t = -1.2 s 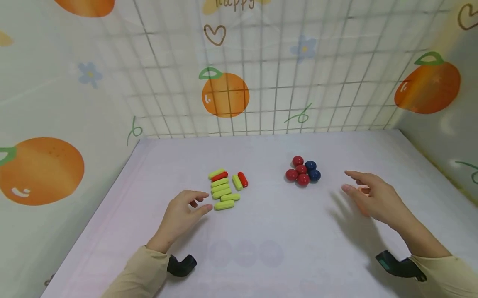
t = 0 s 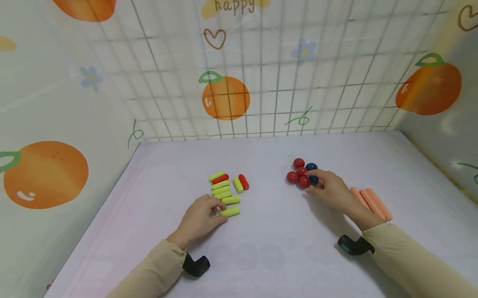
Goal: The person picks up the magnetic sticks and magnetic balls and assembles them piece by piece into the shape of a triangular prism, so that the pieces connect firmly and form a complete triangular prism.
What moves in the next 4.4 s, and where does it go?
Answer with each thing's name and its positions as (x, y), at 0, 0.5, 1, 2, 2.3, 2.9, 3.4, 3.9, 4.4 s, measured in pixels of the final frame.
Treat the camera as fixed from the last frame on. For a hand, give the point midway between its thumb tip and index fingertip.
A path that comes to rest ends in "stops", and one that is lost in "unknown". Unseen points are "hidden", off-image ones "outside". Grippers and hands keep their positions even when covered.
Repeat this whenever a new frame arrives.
short lime green magnetic stick: (230, 212) (238, 220) (244, 223) (251, 226) (251, 227) (258, 234) (253, 234) (260, 235) (263, 231)
red magnetic ball: (303, 182) (304, 183) (304, 192) (272, 221) (268, 222) (263, 217) (254, 216) (249, 219) (247, 221)
left hand: (225, 215) (233, 224) (238, 226) (245, 229) (245, 230) (251, 236) (253, 216) (248, 220) (245, 223)
right hand: (304, 182) (304, 184) (301, 193) (268, 223) (264, 225) (267, 222) (284, 201) (315, 176) (312, 178)

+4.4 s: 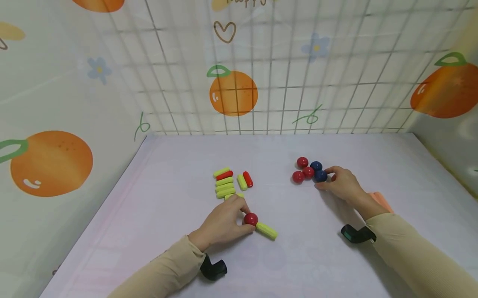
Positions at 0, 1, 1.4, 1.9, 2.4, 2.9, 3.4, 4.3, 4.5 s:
short lime green magnetic stick: (267, 230) (267, 221) (267, 219) (268, 219) (270, 221) stops
blue magnetic ball: (320, 176) (302, 201) (287, 218) (286, 220) (288, 219) stops
short lime green magnetic stick: (232, 195) (232, 195) (232, 195) (232, 195) (235, 196) (237, 197) (235, 198) (248, 199) (254, 198)
left hand: (249, 222) (248, 219) (248, 218) (248, 218) (245, 202) (230, 199) (229, 199) (243, 203) (249, 204)
right hand: (318, 178) (298, 203) (284, 221) stops

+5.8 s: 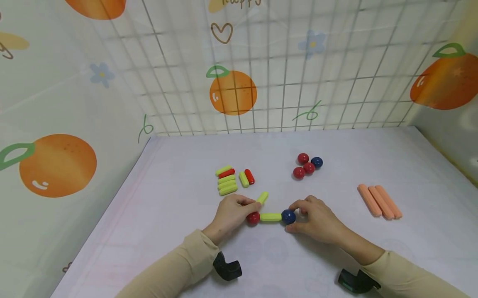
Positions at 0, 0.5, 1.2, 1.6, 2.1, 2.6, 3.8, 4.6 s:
blue magnetic ball: (317, 162) (317, 162) (317, 162) (317, 162) (317, 162) (317, 164) (279, 187) (271, 193)
left hand: (258, 205) (255, 205) (255, 205) (255, 207) (253, 211) (253, 214) (256, 218) (258, 222)
right hand: (285, 220) (285, 220) (284, 220) (290, 216) (320, 162) (314, 166) (277, 189) (269, 196)

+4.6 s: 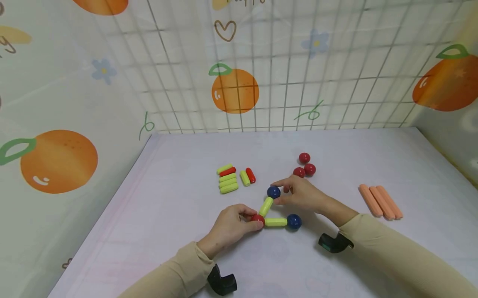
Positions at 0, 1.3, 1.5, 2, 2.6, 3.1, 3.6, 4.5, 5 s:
red magnetic ball: (258, 221) (266, 234) stops
blue magnetic ball: (294, 222) (283, 206) stops
short lime green magnetic stick: (266, 207) (256, 220) stops
blue magnetic ball: (273, 192) (248, 204) stops
short red magnetic stick: (250, 175) (250, 175) (250, 175) (249, 174) (252, 175) (265, 188) (263, 201) (263, 204) (264, 205)
left hand: (259, 220) (248, 204) stops
right hand: (270, 194) (264, 187) (257, 181) (251, 179) (256, 178) (270, 193) (267, 204) (278, 205) (277, 205)

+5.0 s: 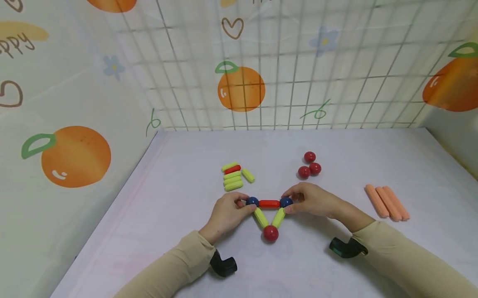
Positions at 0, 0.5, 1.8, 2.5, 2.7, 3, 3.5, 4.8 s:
short lime green magnetic stick: (279, 218) (284, 214) (288, 203) (287, 201) (287, 199) (287, 199) (287, 199) (279, 193)
red magnetic ball: (270, 233) (283, 233) (299, 217) (300, 213) (301, 212) (301, 212) (301, 211) (295, 196)
blue magnetic ball: (286, 203) (285, 199) (279, 190) (276, 189) (276, 188) (276, 188) (276, 188) (262, 191)
short lime green magnetic stick: (261, 218) (268, 221) (280, 217) (283, 215) (283, 214) (283, 214) (283, 214) (287, 206)
blue magnetic ball: (252, 203) (254, 209) (262, 216) (265, 216) (266, 217) (266, 217) (266, 217) (276, 220)
short lime green magnetic stick: (234, 185) (234, 185) (234, 185) (237, 189) (246, 192) (260, 195) (268, 204) (279, 209)
left hand: (250, 203) (251, 210) (229, 189) (234, 191) (242, 196) (256, 201) (265, 209) (259, 193)
right hand: (281, 204) (287, 200) (295, 221) (296, 215) (296, 214) (296, 214) (296, 213) (299, 201)

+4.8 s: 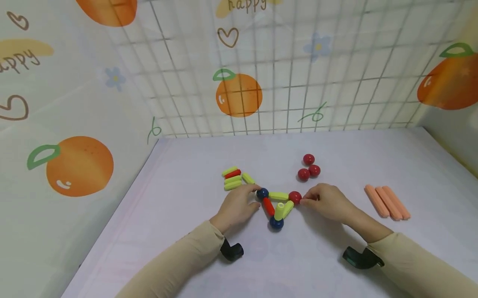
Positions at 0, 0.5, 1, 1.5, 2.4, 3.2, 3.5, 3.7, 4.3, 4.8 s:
short lime green magnetic stick: (279, 195) (275, 199) (273, 200) stops
red magnetic ball: (295, 198) (291, 196) (286, 195) (280, 191) stops
blue magnetic ball: (262, 194) (260, 201) (257, 205) (256, 209) (258, 211) stops
blue magnetic ball: (276, 223) (284, 226) (286, 227) (291, 222) stops
short red magnetic stick: (268, 208) (271, 213) (270, 215) (273, 215) stops
short lime green magnetic stick: (279, 211) (287, 214) (288, 214) (292, 210) (293, 209) (294, 211) stops
red magnetic ball: (314, 171) (314, 171) (314, 170) (315, 172) (296, 193) (296, 198) stops
left hand: (259, 196) (258, 199) (256, 204) (256, 209) (257, 212) (258, 212) (257, 212) (254, 205) (231, 184) (231, 187)
right hand: (299, 203) (313, 174) (311, 171) (311, 173) (293, 196) (294, 202) stops

